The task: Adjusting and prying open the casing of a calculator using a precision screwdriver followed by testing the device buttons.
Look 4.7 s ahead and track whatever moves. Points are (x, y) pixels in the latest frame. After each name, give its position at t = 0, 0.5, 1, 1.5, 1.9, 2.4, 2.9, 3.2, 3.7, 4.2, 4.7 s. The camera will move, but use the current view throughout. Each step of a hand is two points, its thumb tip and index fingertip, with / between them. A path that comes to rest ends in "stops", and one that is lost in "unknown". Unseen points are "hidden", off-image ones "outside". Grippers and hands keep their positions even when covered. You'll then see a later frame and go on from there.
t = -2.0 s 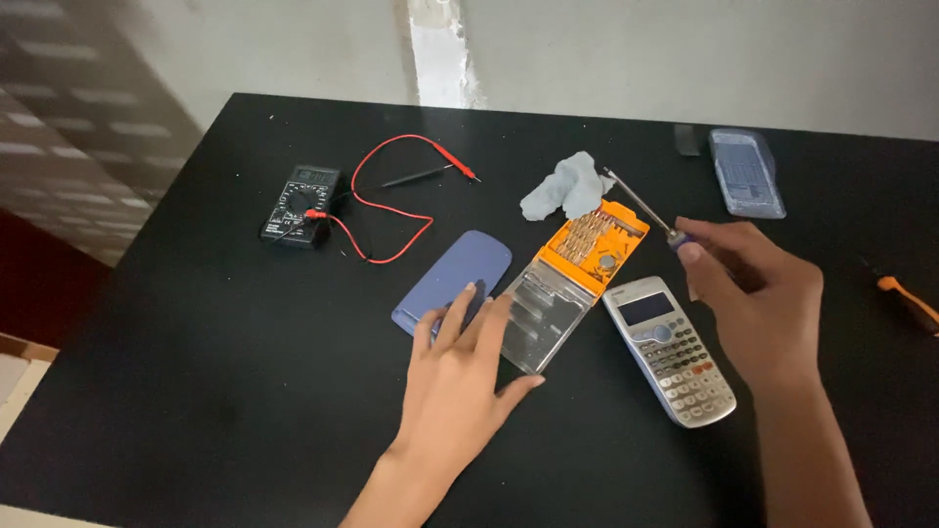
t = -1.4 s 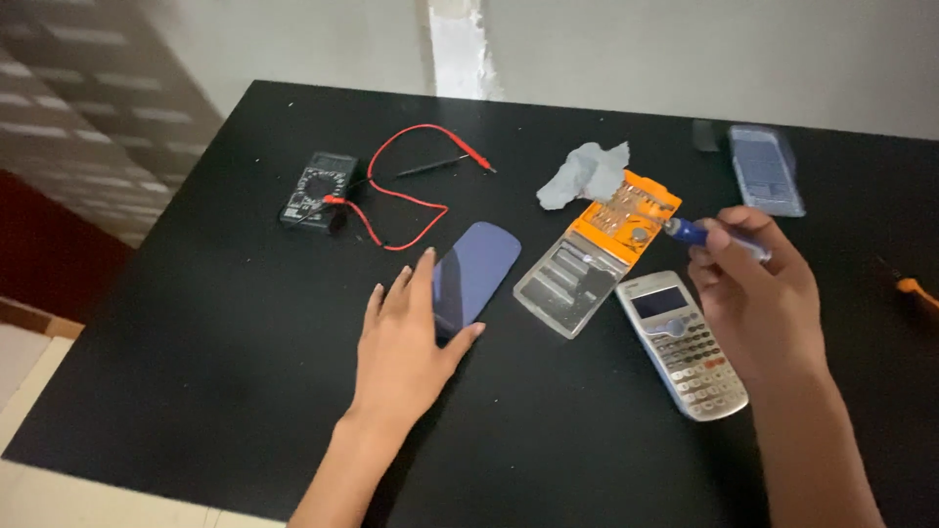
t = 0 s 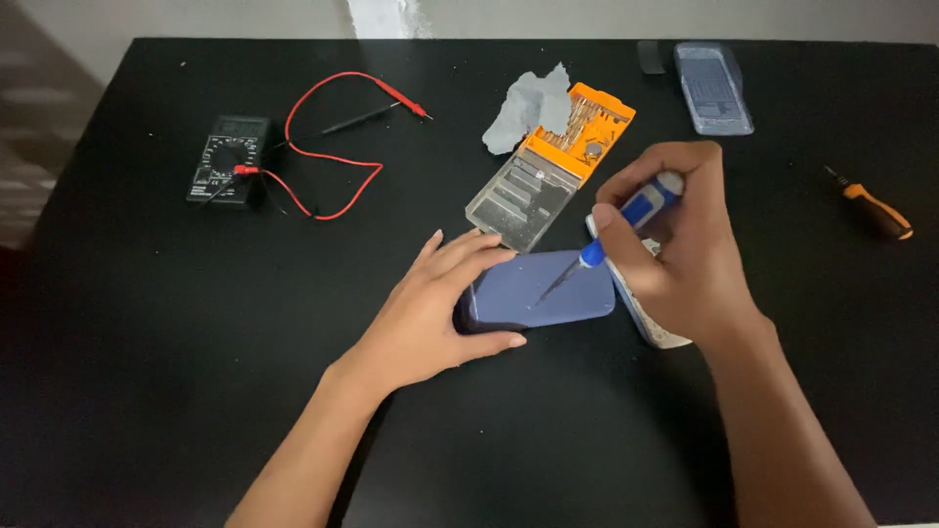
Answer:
blue-handled precision screwdriver: (606, 243) (589, 250) (581, 252) (560, 256) (537, 266) (548, 273) (539, 272) (544, 268) stops
left hand: (519, 345)/(514, 254) (523, 334)/(531, 280) (522, 336)/(530, 281) (544, 310)/(547, 270) (549, 291)/(544, 295) (561, 291)/(556, 243) (581, 309)/(550, 214) (555, 291)/(547, 223) (569, 298)/(546, 225) (554, 295)/(564, 225) (570, 302)/(560, 219)
right hand: (600, 218)/(632, 173) (580, 232)/(612, 182) (568, 241)/(592, 193) (529, 275)/(556, 228) (546, 253)/(536, 218) (540, 252)/(568, 272) (538, 257)/(528, 202) (552, 254)/(530, 208) (508, 250)/(567, 222) (534, 264)/(554, 235) (509, 263)/(555, 208)

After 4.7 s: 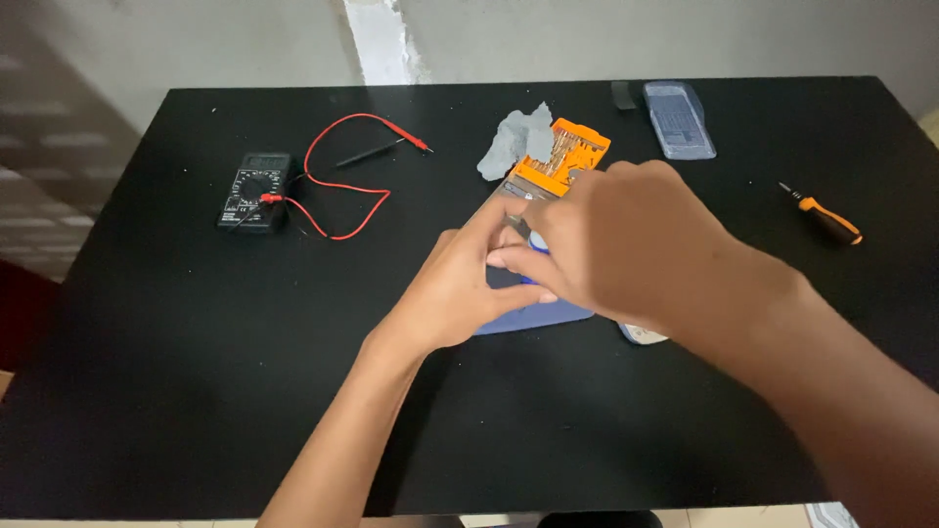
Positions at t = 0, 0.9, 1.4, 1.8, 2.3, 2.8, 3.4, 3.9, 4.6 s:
blue-handled precision screwdriver: (534, 268) (534, 269) (527, 269) (535, 262) (631, 170) (621, 192) (628, 195) (626, 193) (581, 212)
left hand: (553, 296)/(541, 226) (507, 327)/(513, 270) (507, 327)/(511, 273) (508, 327)/(512, 274) (521, 310)/(515, 268) (473, 206)/(496, 213) (472, 221)/(493, 226) (490, 215)/(497, 202) (472, 219)/(473, 196)
right hand: (499, 262)/(538, 218) (541, 264)/(549, 256) (521, 268)/(552, 245) (523, 254)/(559, 218) (677, 145)/(669, 155) (669, 183)/(656, 185) (676, 186)/(663, 185) (671, 186)/(658, 186) (611, 223)/(613, 202)

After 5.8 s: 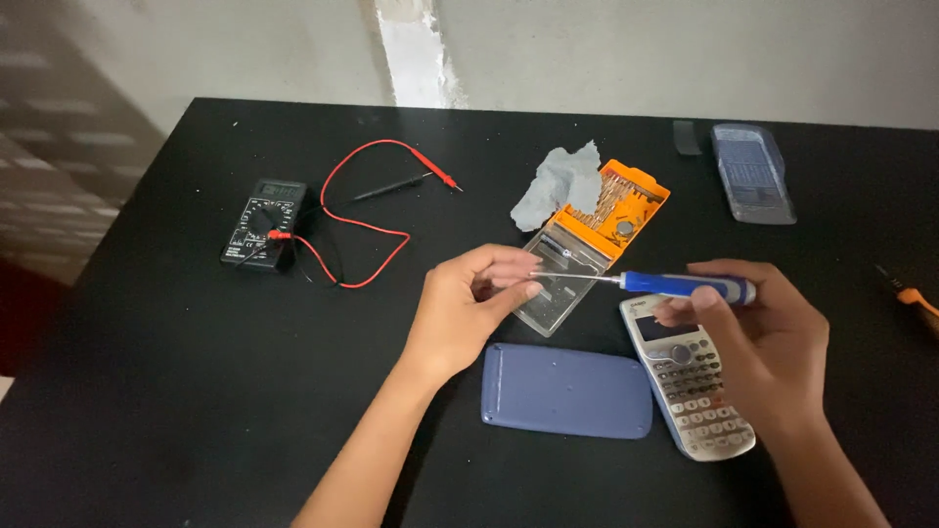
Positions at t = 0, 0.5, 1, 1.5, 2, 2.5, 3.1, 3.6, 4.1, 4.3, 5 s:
blue-handled precision screwdriver: (641, 283) (653, 281) (648, 289) (657, 292) (588, 356) (499, 380) (490, 388) (493, 388) (493, 398) (481, 399) (487, 416)
calculator with blue plastic back casing: (566, 392) (566, 392) (566, 392) (566, 392) (566, 392) (566, 392) (566, 392) (566, 392) (566, 392) (566, 392) (561, 418)
left hand: (537, 290)/(538, 264) (537, 287)/(537, 266) (533, 290)/(537, 275) (543, 310)/(546, 293) (512, 401)/(521, 376) (487, 419)/(490, 414) (483, 415)/(489, 413) (504, 407)/(490, 396) (500, 417)/(492, 323) (497, 419)/(494, 343) (480, 438)/(521, 373)
right hand: (696, 295)/(692, 272) (719, 288)/(704, 270) (709, 301)/(699, 279) (719, 284)/(699, 284) (610, 343)/(624, 326) (474, 354)/(546, 367) (468, 366)/(524, 373) (448, 381)/(546, 356) (444, 367)/(531, 347) (488, 370)/(488, 355) (478, 381)/(509, 385)

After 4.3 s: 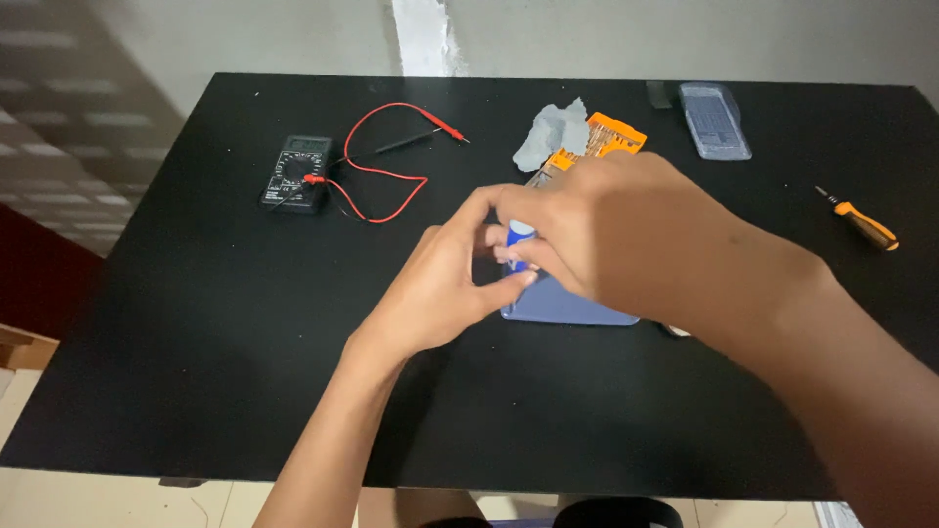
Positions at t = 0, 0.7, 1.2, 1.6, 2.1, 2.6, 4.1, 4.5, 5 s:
blue-handled precision screwdriver: (518, 263) (521, 281) (518, 288) (524, 280) (534, 271) (540, 273) (545, 284) (548, 281) (554, 274)
left hand: (531, 276)/(526, 218) (508, 328)/(539, 272) (515, 305)/(528, 288) (514, 306)/(525, 286) (515, 305)/(519, 289) (515, 308)/(524, 282) stops
right hand: (522, 238)/(523, 225) (513, 253)/(537, 256) (570, 288)/(541, 288) (542, 287)/(533, 273) (512, 270)/(574, 244) (537, 294)/(539, 254) (523, 278)/(579, 249) (532, 294)/(574, 252) (550, 295)/(557, 239)

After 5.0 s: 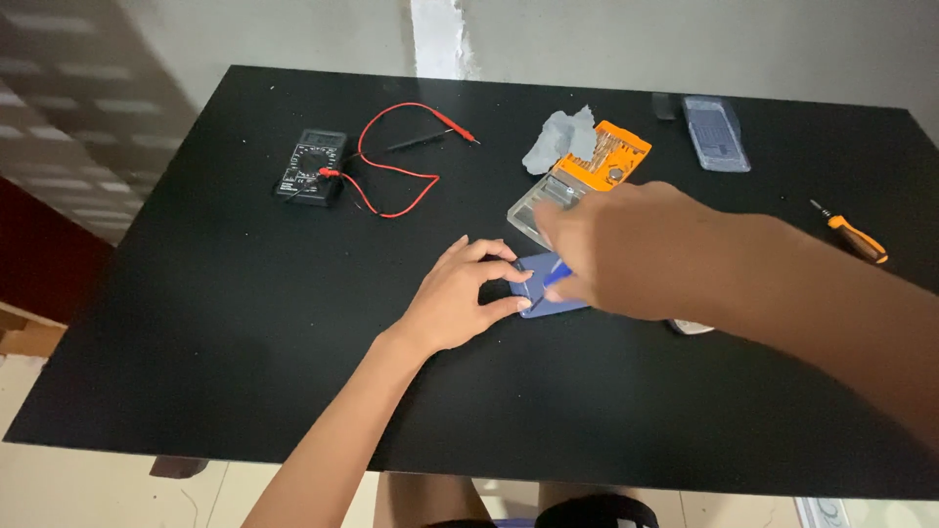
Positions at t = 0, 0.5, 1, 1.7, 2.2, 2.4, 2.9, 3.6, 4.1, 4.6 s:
blue-handled precision screwdriver: (560, 273) (557, 281) (542, 272) (557, 265) (555, 275) (560, 276) (546, 281) (626, 236) (619, 245) (612, 245)
calculator with blue plastic back casing: (574, 283) (571, 285) (572, 283) (573, 283) (573, 284) (573, 282) (568, 280) (572, 302) stops
left hand: (523, 306)/(527, 278) (522, 305)/(524, 282) (521, 306)/(526, 282) (522, 306)/(525, 282) (523, 307)/(526, 282) (524, 306)/(526, 282) (522, 305)/(525, 281) (519, 213)/(526, 197) (532, 180)/(541, 175) (526, 191)/(534, 183)
right hand: (556, 293)/(565, 240) (562, 263)/(583, 254) (540, 276)/(550, 256) (558, 279)/(559, 253) (566, 278)/(571, 261) (565, 276)/(584, 265) (546, 281)/(572, 272) (640, 252)/(631, 234) (627, 255)/(621, 239) (623, 256)/(612, 242)

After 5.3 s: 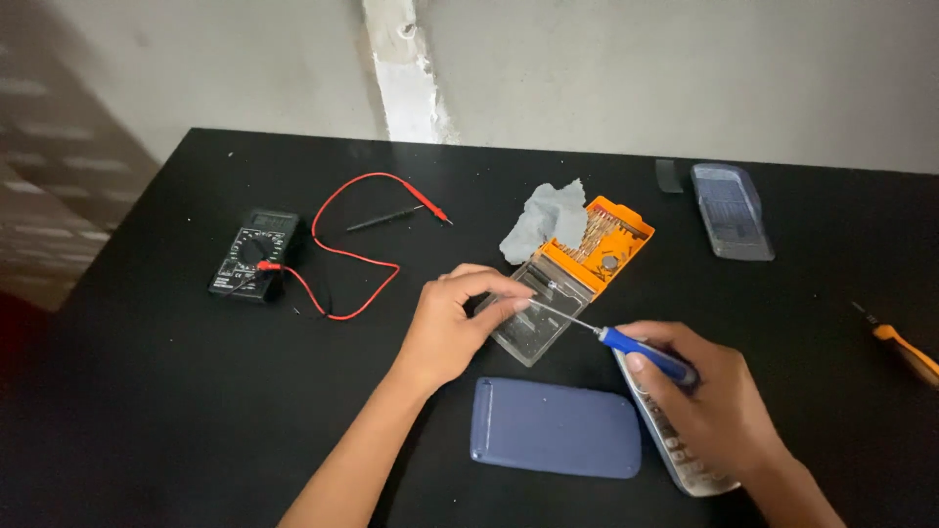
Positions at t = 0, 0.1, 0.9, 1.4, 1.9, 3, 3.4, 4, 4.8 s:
blue-handled precision screwdriver: (615, 339) (621, 337) (631, 367) (640, 373) (639, 385) (580, 324) (578, 330) (573, 336) (571, 338)
left hand: (524, 304)/(529, 296) (525, 303)/(527, 289) (517, 346)/(517, 333) (523, 353)/(523, 335) (535, 390)/(544, 378) (555, 391)/(559, 387) (554, 389)/(557, 388) (551, 391)/(554, 391) (577, 394)/(571, 357)
right hand: (637, 360)/(624, 332) (647, 361)/(631, 329) (665, 399)/(644, 360) (669, 407)/(655, 362) (670, 403)/(651, 369) (557, 331)/(620, 333) (551, 334)/(607, 338) (548, 340)/(603, 345) (530, 355)/(605, 346)

